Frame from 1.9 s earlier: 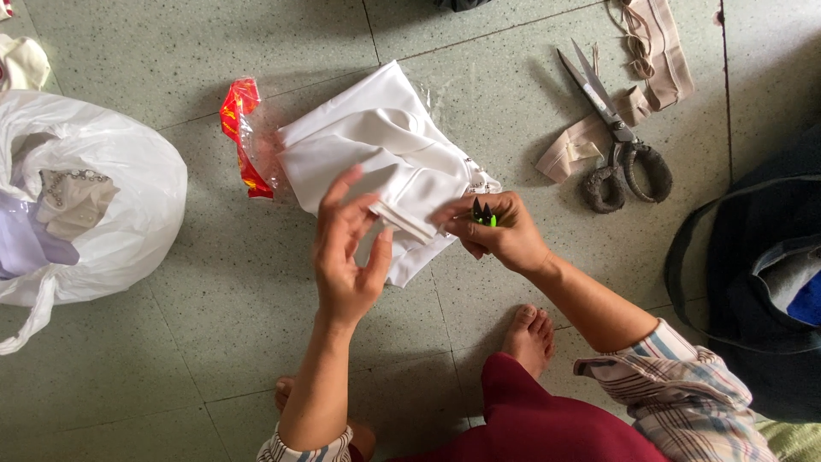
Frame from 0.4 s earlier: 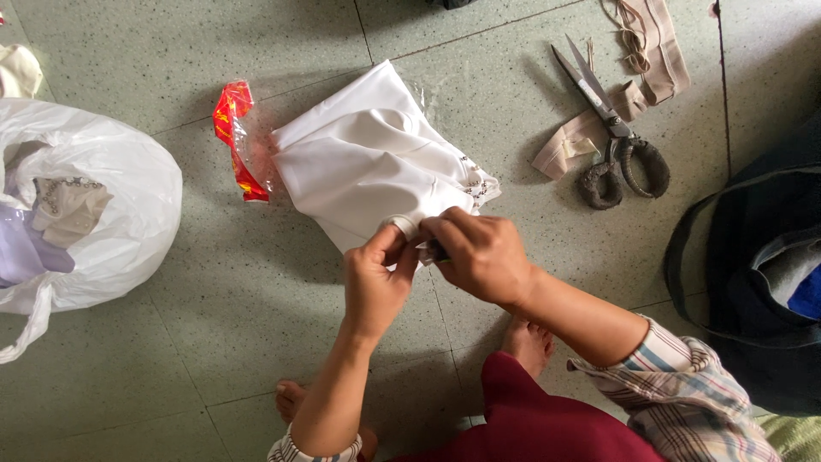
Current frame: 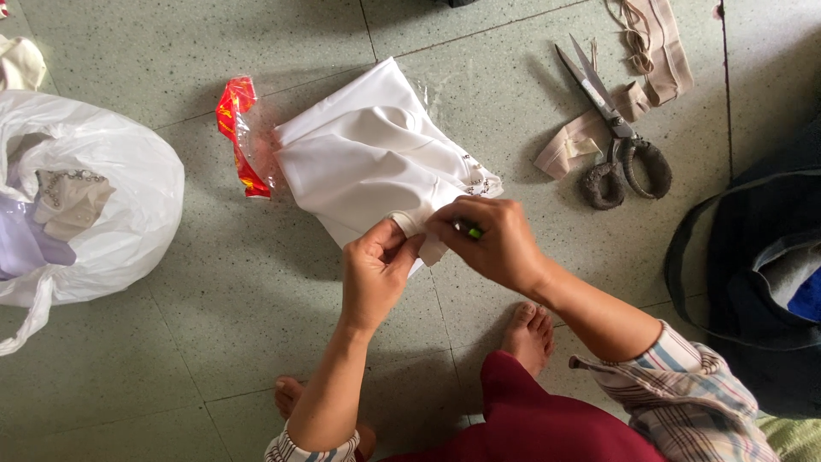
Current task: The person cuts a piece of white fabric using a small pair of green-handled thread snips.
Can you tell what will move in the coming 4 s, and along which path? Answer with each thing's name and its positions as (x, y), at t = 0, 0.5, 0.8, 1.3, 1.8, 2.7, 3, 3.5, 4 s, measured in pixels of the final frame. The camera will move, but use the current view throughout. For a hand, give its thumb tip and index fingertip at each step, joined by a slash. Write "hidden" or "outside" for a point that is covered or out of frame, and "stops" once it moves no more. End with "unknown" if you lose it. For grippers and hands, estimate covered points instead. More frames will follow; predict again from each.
green-handled thread snips: (471, 231) (518, 179) (477, 245) (454, 275) (468, 239) (478, 225) (454, 232) (439, 246) (439, 245)
left hand: (422, 237)/(428, 226) (414, 240)/(414, 234) (400, 226)/(400, 225) (412, 232)/(401, 214) (412, 235)/(391, 204) (412, 240)/(411, 250) (402, 240)/(400, 249) (398, 243)/(400, 253) (402, 247)/(405, 256)
right hand: (438, 226)/(434, 222) (475, 187)/(473, 180) (434, 253)/(430, 229) (432, 245)/(424, 241) (429, 228)/(425, 225) (429, 226)/(425, 215) (444, 239)/(427, 201) (429, 252)/(413, 221) (434, 251)/(414, 227)

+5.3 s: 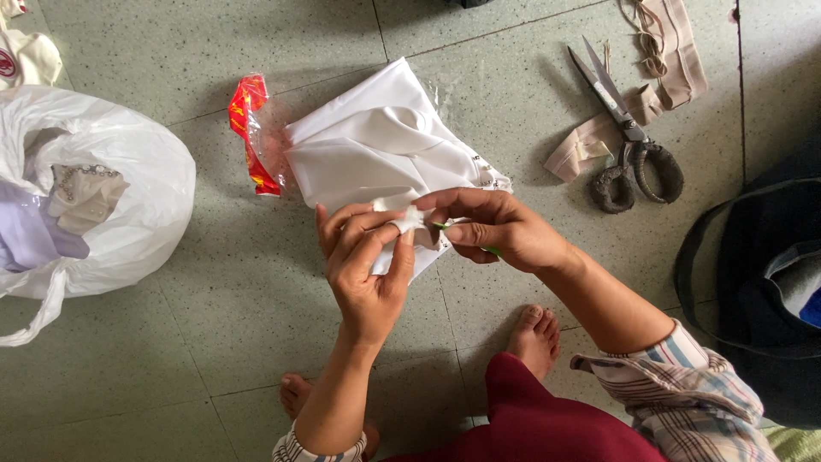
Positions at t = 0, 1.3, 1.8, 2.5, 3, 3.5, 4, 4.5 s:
green-handled thread snips: (467, 239) (468, 236) (468, 239) (473, 238) (464, 201) (483, 230) (473, 251) (476, 255)
left hand: (412, 231)/(411, 232) (424, 233)/(424, 237) (426, 241)/(428, 240) (427, 241)/(427, 240) (433, 248)/(436, 253) (428, 241)/(430, 245) (434, 240)/(441, 244) (439, 247)/(442, 255)
right hand: (448, 231)/(424, 209) (446, 244)/(443, 235) (444, 250)/(443, 244) (446, 253)/(448, 232) (430, 224)/(436, 231) (471, 230)/(456, 221) (456, 255)/(448, 247) (458, 255)/(451, 253)

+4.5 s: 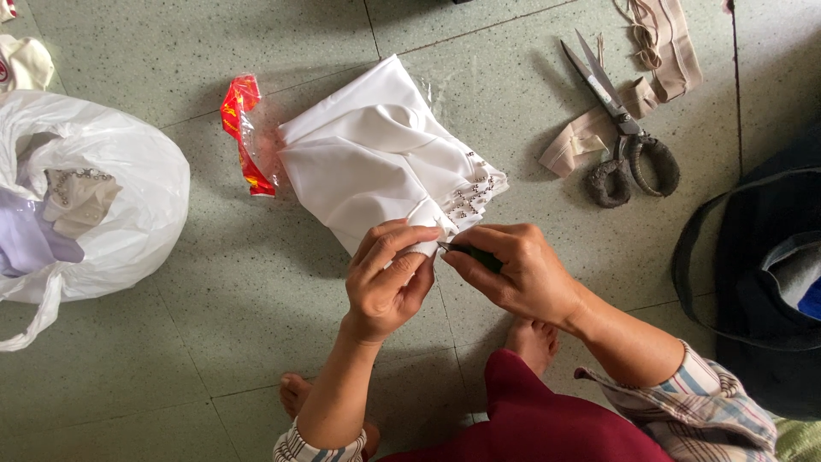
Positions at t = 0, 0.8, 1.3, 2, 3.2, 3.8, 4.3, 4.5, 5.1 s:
green-handled thread snips: (472, 255) (481, 253) (478, 223) (458, 203) (469, 248) (484, 240) (462, 201) (485, 197) (479, 252)
left hand: (434, 248)/(437, 256) (432, 256)/(438, 257) (426, 257)/(429, 260) (437, 261)/(438, 262) (434, 250)/(432, 254) (438, 260)/(438, 262) (445, 269)/(445, 278) (437, 266)/(436, 275) (437, 269)/(435, 279)
right hand: (454, 256)/(447, 254) (456, 266)/(452, 258) (448, 224)/(448, 219) (434, 218)/(433, 224) (453, 260)/(456, 242) (442, 263)/(443, 232) (430, 216)/(433, 218) (448, 208)/(441, 195) (455, 265)/(454, 249)

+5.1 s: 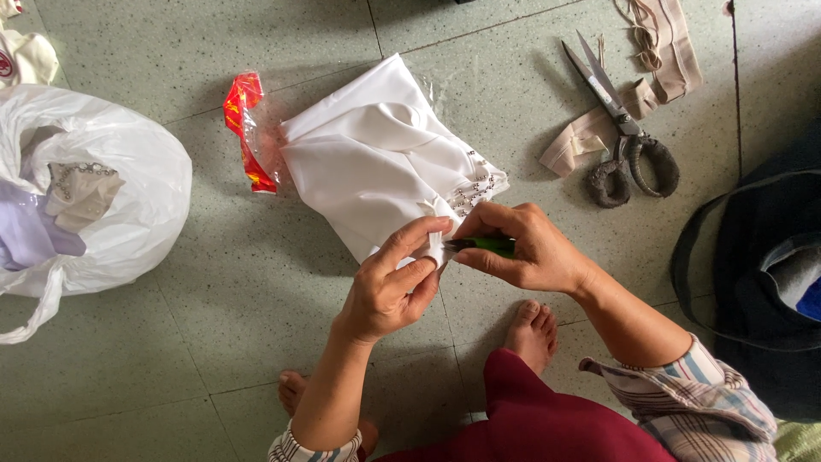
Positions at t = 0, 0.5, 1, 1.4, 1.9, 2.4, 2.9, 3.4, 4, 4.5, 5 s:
green-handled thread snips: (482, 245) (484, 247) (493, 227) (494, 209) (492, 280) (467, 219) (468, 248) (445, 200) (465, 200) (481, 243) (473, 245)
white fabric garment: (386, 164) (388, 165) (388, 165) (383, 172) (379, 178) (371, 185) (372, 181) (370, 179) (367, 178) (376, 172) (374, 168)
left hand: (440, 261)/(438, 271) (445, 266)/(447, 276) (446, 272)/(444, 279) (418, 256)/(422, 254) (398, 305)/(407, 296) (426, 244)/(426, 240) (406, 257)/(404, 238) (415, 257)/(413, 248) (406, 229)/(408, 245) (431, 261)/(430, 237) (425, 252)/(422, 229)
right hand: (459, 258)/(458, 242) (458, 261)/(457, 247) (463, 262)/(460, 240) (444, 221)/(454, 216) (454, 276)/(443, 274) (418, 226)/(450, 232) (425, 250)/(426, 246) (418, 212)/(420, 209) (434, 219)/(436, 195) (441, 258)/(442, 222) (450, 250)/(450, 237)

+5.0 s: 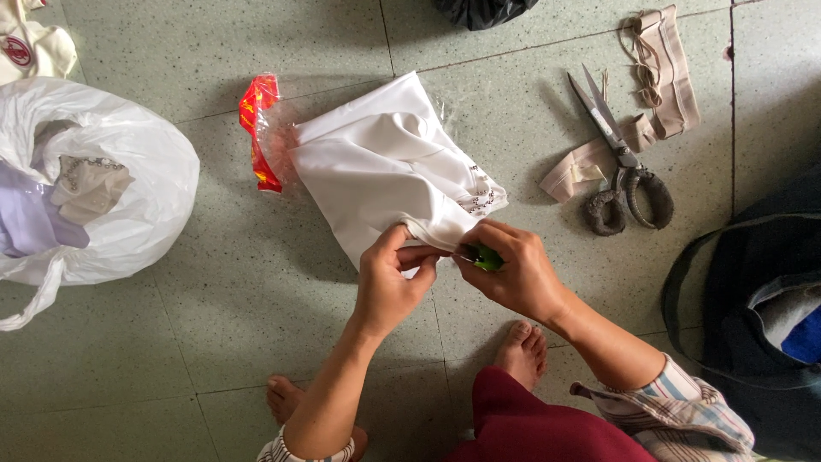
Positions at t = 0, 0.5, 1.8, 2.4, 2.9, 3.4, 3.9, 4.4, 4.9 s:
green-handled thread snips: (481, 257) (485, 250) (461, 249) (460, 253) (464, 255) (463, 257) (477, 258) (463, 270) (486, 213)
left hand: (433, 260)/(432, 237) (430, 255)/(435, 243) (421, 228)/(435, 244) (427, 233)/(439, 249) (423, 236)/(440, 252) (428, 239)/(440, 259) (424, 235)/(440, 255) (416, 255)/(453, 262) (430, 239)/(435, 238)
right hand: (458, 260)/(459, 247) (463, 253)/(466, 241) (453, 249)/(456, 241) (457, 254)/(459, 248) (453, 255)/(458, 248) (454, 257)/(459, 253) (457, 262)/(464, 246) (440, 269)/(441, 259) (465, 231)/(468, 206)

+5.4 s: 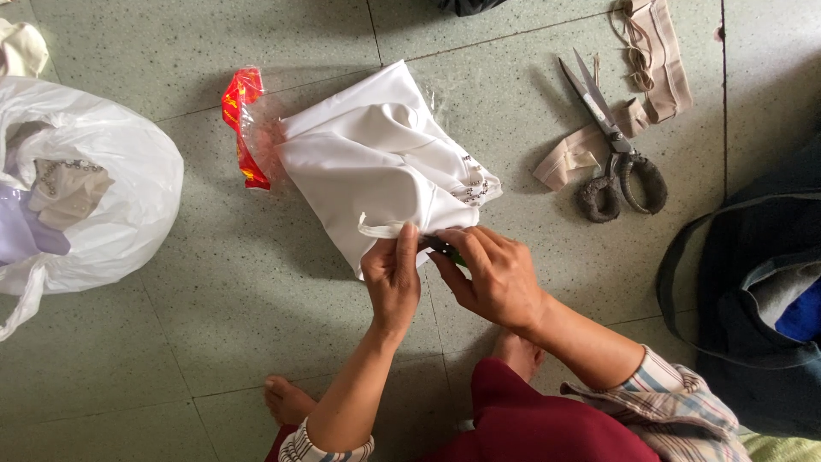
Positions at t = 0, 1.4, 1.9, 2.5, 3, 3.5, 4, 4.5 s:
green-handled thread snips: (445, 248) (481, 235) (466, 193) (583, 141) (489, 216) (552, 121) (536, 137) (509, 160)
white fabric garment: (381, 167) (380, 171) (369, 181) (419, 141) (426, 184) (390, 153) (414, 122) (409, 134)
left hand: (410, 227)/(429, 225) (399, 230)/(430, 241) (352, 191)/(344, 227) unknown
right hand: (434, 254)/(437, 235) (454, 234)/(453, 204) (441, 197)/(438, 187) (570, 150)/(565, 147) (482, 215)/(488, 197) (520, 122)/(527, 115) (522, 148)/(524, 126) (493, 159)/(492, 146)

